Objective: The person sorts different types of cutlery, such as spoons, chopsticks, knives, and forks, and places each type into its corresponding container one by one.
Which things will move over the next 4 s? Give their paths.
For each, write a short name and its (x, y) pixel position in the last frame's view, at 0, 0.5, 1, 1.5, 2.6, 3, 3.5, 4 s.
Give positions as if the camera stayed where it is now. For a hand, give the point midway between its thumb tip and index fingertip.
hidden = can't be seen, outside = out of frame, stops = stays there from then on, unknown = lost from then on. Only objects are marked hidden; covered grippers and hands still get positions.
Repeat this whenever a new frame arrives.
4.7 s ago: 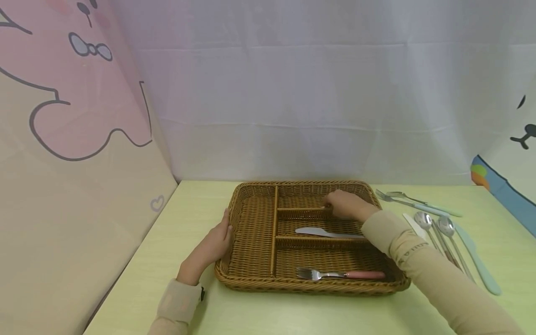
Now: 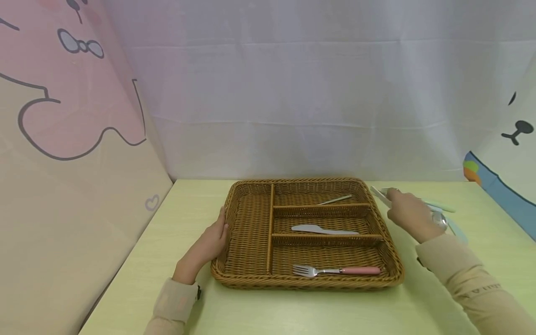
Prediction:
white knife: (392, 205) (373, 203) (360, 209) (344, 213) (332, 224) stops
right hand: (390, 208) (372, 204) (350, 206) (334, 211) (322, 223) (322, 225) (324, 222) (335, 210)

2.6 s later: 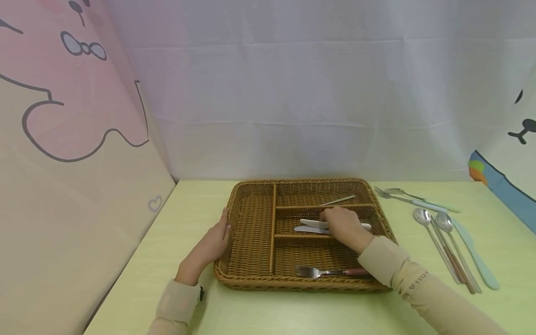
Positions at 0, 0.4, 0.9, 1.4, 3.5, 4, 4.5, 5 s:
right hand: (325, 224) (325, 225) (327, 223) (338, 211) unknown

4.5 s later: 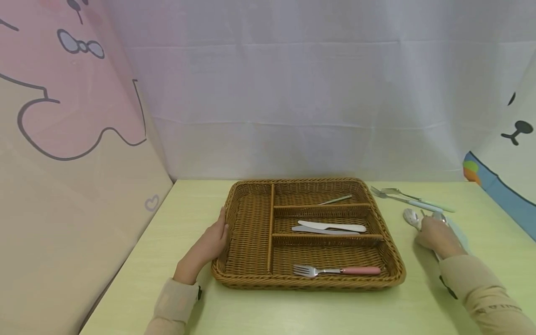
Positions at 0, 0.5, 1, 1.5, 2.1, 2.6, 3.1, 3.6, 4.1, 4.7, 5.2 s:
metal spoon: (427, 237) (425, 236) (422, 233) (412, 218) (385, 207) (353, 207) (326, 206) (304, 211) (285, 215) (269, 224) (264, 228)
right hand: (425, 237) (422, 238) (419, 233) (406, 221) (376, 204) (345, 201) (317, 204) (295, 208) (272, 214) (262, 226) (258, 229)

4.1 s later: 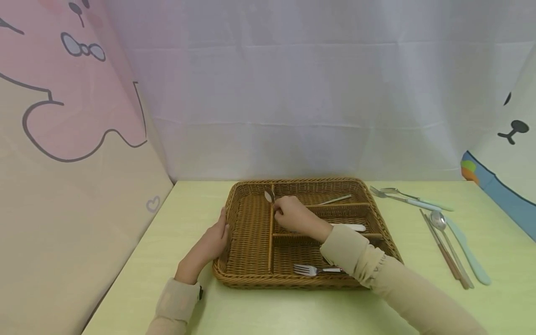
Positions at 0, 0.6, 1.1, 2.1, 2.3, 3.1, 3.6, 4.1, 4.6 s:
metal spoon: (286, 215) (269, 224) (264, 228) (259, 233) stops
right hand: (273, 214) (263, 226) (258, 229) (248, 236) (247, 238) (255, 226) (275, 213) (303, 204) (344, 198)

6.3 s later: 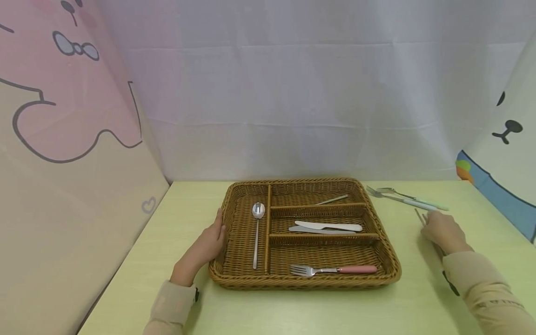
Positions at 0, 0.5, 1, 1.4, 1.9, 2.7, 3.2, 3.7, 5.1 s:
brown-handled metal chopstick: hidden hidden (427, 236) (418, 225) (400, 201) (355, 190) (327, 193) (319, 201) hidden

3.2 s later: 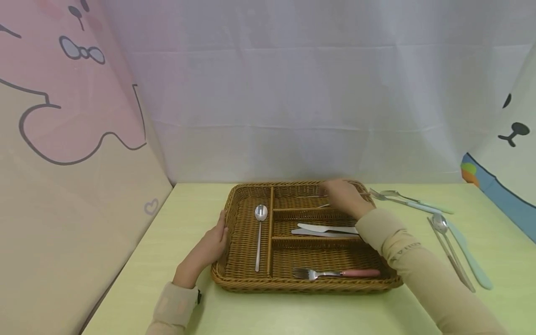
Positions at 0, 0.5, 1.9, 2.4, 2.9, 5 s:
brown-handled metal chopstick: (331, 196) (322, 204) hidden hidden hidden hidden
right hand: (325, 196) (315, 201) (320, 203) (336, 193) (366, 189) unknown

